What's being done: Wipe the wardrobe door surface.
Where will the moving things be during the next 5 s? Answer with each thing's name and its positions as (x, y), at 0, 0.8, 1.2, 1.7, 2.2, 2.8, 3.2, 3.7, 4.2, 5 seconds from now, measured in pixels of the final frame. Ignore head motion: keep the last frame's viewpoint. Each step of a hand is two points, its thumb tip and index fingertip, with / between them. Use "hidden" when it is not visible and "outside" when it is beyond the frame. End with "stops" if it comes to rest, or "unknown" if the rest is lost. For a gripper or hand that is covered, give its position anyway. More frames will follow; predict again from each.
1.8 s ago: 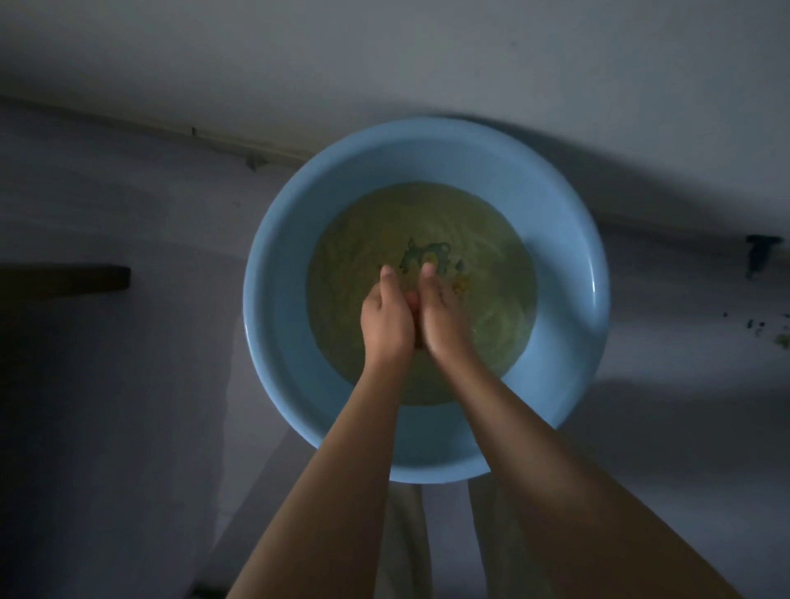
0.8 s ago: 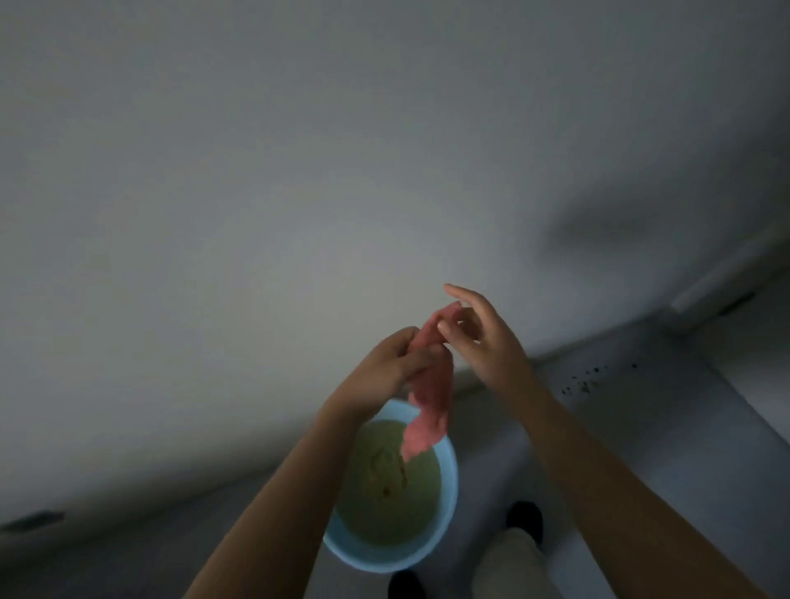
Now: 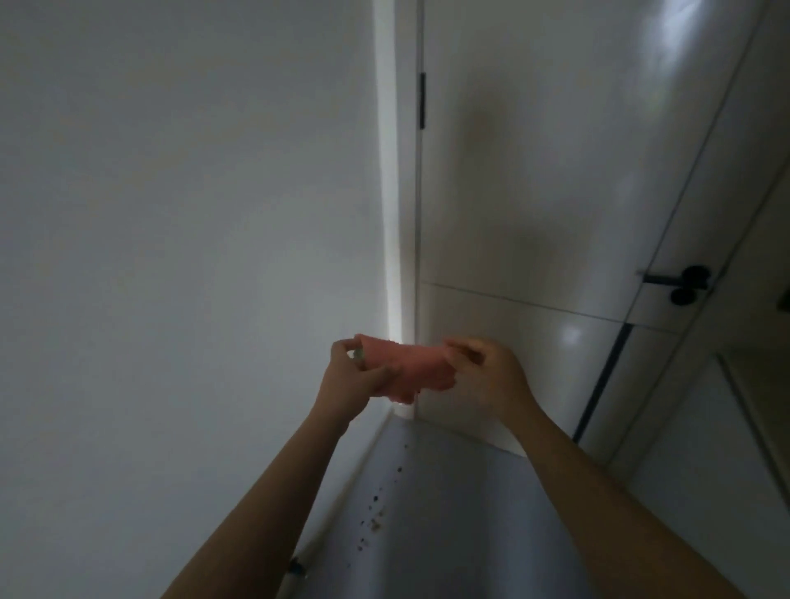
pink and green rag: (407, 368) (548, 210) (587, 160) (641, 23) outside outside outside outside outside outside
left hand: (397, 369)/(360, 341) (565, 175)/(563, 174) (624, 123)/(621, 123) (600, 1)/(603, 3) outside outside outside outside outside outside
right hand: (443, 356)/(438, 338) (583, 191)/(581, 213) (611, 140)/(588, 141) outside outside outside outside outside outside outside

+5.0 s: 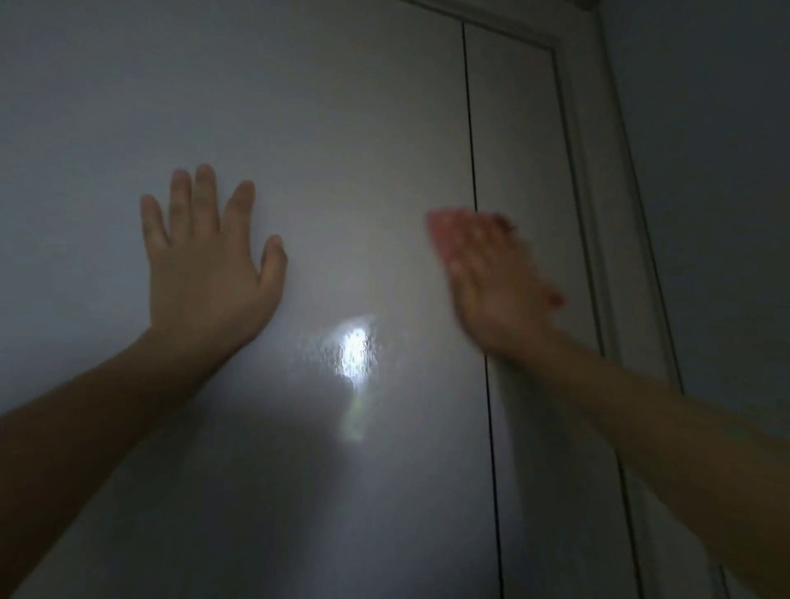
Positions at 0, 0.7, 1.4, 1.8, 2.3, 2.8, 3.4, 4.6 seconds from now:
pink and green rag: (484, 259) (494, 375) (449, 291) (400, 329) (271, 313) (105, 291) outside outside
left hand: (269, 238)/(235, 183) (267, 273)/(240, 215) (237, 333)/(220, 270) (179, 405)/(158, 330) (2, 458)/outside outside outside outside
right hand: (457, 261)/(446, 216) (461, 382)/(463, 323) (419, 290)/(422, 240) (360, 346)/(341, 292) (226, 331)/(209, 271) (43, 312)/(36, 244) outside outside

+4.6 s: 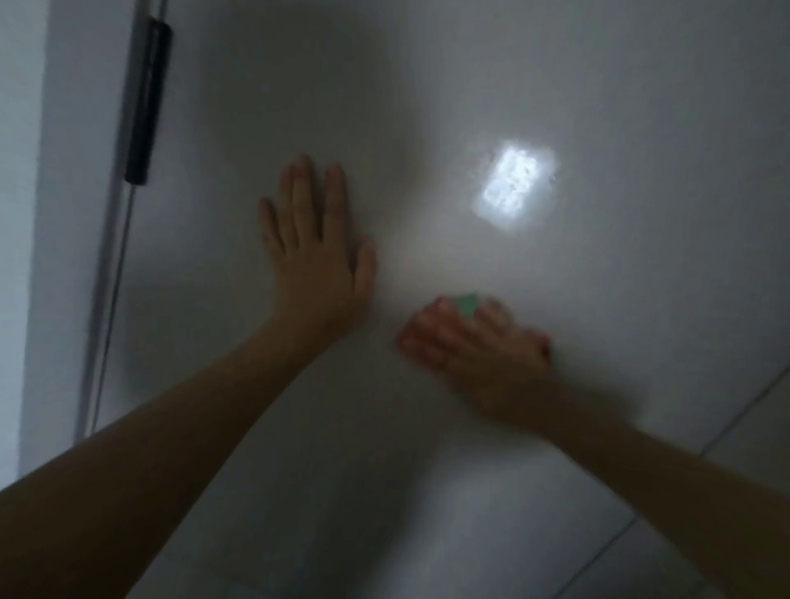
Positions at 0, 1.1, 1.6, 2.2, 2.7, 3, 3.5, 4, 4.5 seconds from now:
pink and green rag: (467, 340) (787, 302) outside outside outside (695, 510) (726, 482) (682, 536) (592, 542)
left hand: (367, 238)/(331, 169) (623, 302)/(632, 237) (663, 334)/(670, 274) (665, 333)/(669, 274) (663, 355)/(677, 298) (635, 433)/(647, 381) (559, 463)/(568, 418) (515, 518)/(532, 481) (510, 545)/(526, 484)
right hand: (449, 359)/(410, 325) (734, 311)/(720, 261) (766, 351)/(781, 299) outside outside (652, 488)/(687, 463) (712, 459)/(755, 429) (670, 518)/(718, 501) (574, 530)/(607, 502)

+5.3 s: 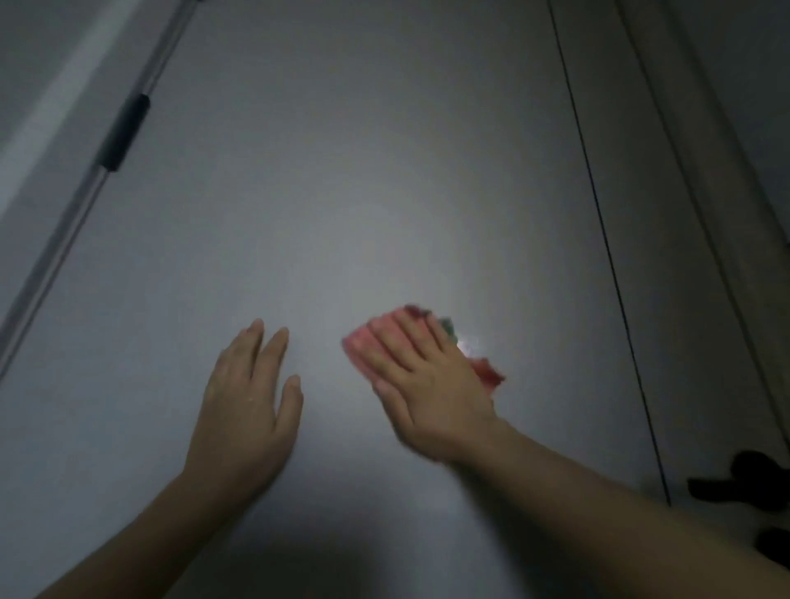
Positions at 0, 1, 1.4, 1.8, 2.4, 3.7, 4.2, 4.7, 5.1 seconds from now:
pink and green rag: (413, 354) (179, 446) (320, 364) (370, 506) outside outside outside outside outside
left hand: (294, 374)/(281, 335) (61, 475)/(51, 418) (56, 573)/(45, 517) outside/(125, 533) outside outside outside outside outside
right hand: (385, 372)/(365, 326) (135, 484)/(109, 427) (275, 382)/(271, 328) (341, 546)/(303, 501) outside outside outside outside outside

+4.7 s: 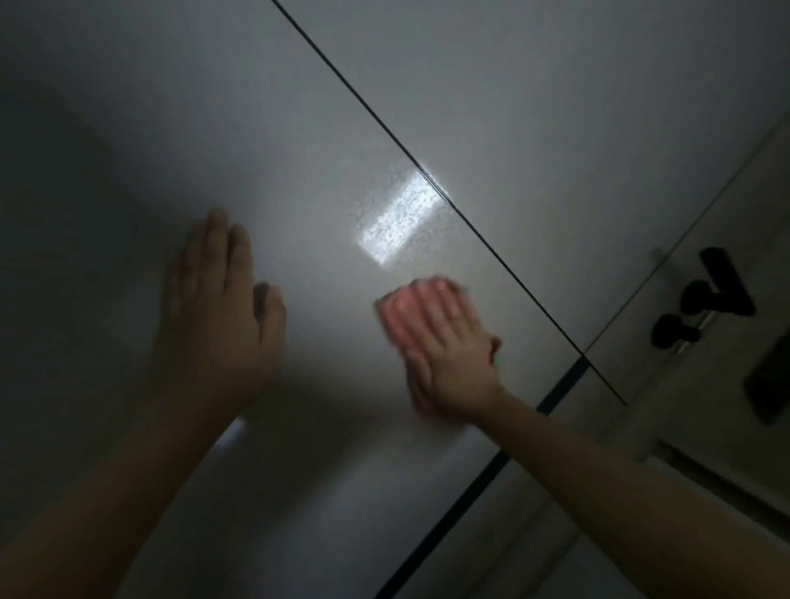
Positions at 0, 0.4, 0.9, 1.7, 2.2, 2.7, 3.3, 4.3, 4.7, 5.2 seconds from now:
pink and green rag: (432, 340) (425, 374) (475, 389) (603, 362) (612, 391) (545, 456) (504, 499) outside (336, 579) (320, 469)
left hand: (266, 283)/(232, 227) (331, 331)/(323, 268) (409, 338)/(402, 276) (547, 318)/(533, 245) (555, 325)/(533, 249) (497, 376)/(507, 310) (460, 439)/(465, 383) (335, 560)/(340, 504) (297, 568)/(319, 510) (227, 442)/(238, 364)
right hand: (408, 337)/(400, 292) (397, 367)/(408, 320) (451, 386)/(464, 342) (599, 341)/(624, 325) (615, 368)/(641, 367) (545, 434)/(568, 428) (514, 486)/(534, 485) outside (305, 565)/(341, 536) (280, 457)/(318, 412)

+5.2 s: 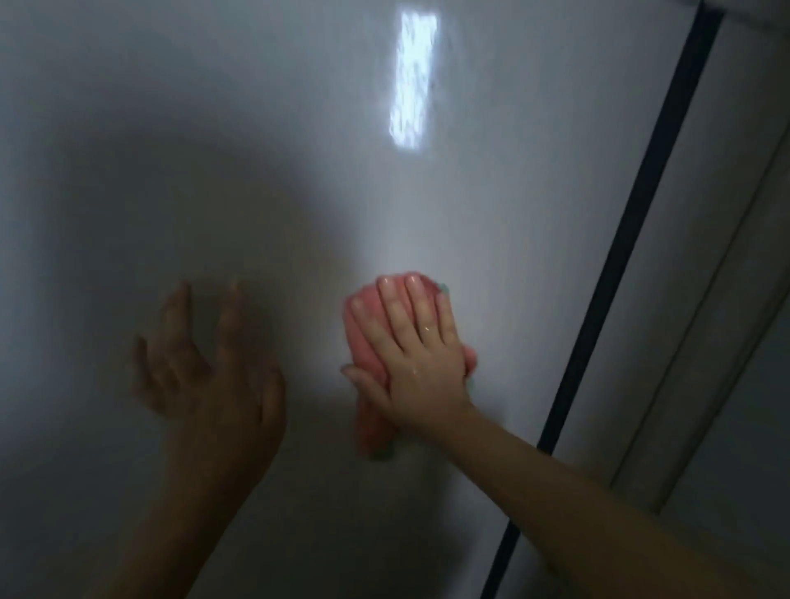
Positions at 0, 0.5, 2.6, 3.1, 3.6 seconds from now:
pink and green rag: (395, 346) (342, 311) hidden hidden outside
left hand: (270, 360)/(222, 284) (204, 324)/(155, 257) unknown
right hand: (349, 352)/(359, 293) (311, 313)/(277, 274) unknown

